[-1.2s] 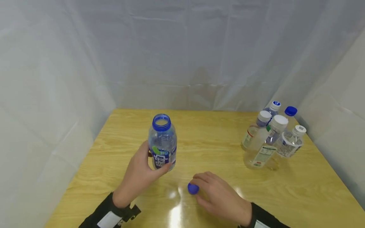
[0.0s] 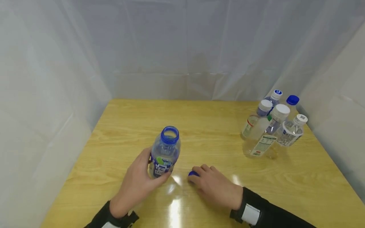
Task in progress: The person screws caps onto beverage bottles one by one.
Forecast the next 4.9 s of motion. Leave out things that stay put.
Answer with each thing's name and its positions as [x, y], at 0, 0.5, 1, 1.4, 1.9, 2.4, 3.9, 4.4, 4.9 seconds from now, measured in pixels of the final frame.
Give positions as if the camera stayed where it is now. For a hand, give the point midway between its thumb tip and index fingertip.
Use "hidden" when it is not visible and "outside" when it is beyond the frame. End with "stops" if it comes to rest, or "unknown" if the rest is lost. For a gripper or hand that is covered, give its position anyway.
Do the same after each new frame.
clear bottle with blue label: [165, 154] [165, 153] [169, 158] [174, 162] [180, 165] [180, 167] [187, 173] stops
blue bottle cap: [194, 177] [198, 184] [198, 174] [208, 151] [205, 149] [202, 153] [213, 161] [212, 159] [216, 163]
left hand: [161, 160] [161, 159] [163, 162] [166, 166] [170, 169] [170, 169] [175, 174] stops
right hand: [187, 181] [192, 183] [187, 172] [198, 150] [202, 152] [196, 151] [203, 162] [201, 159] [204, 164]

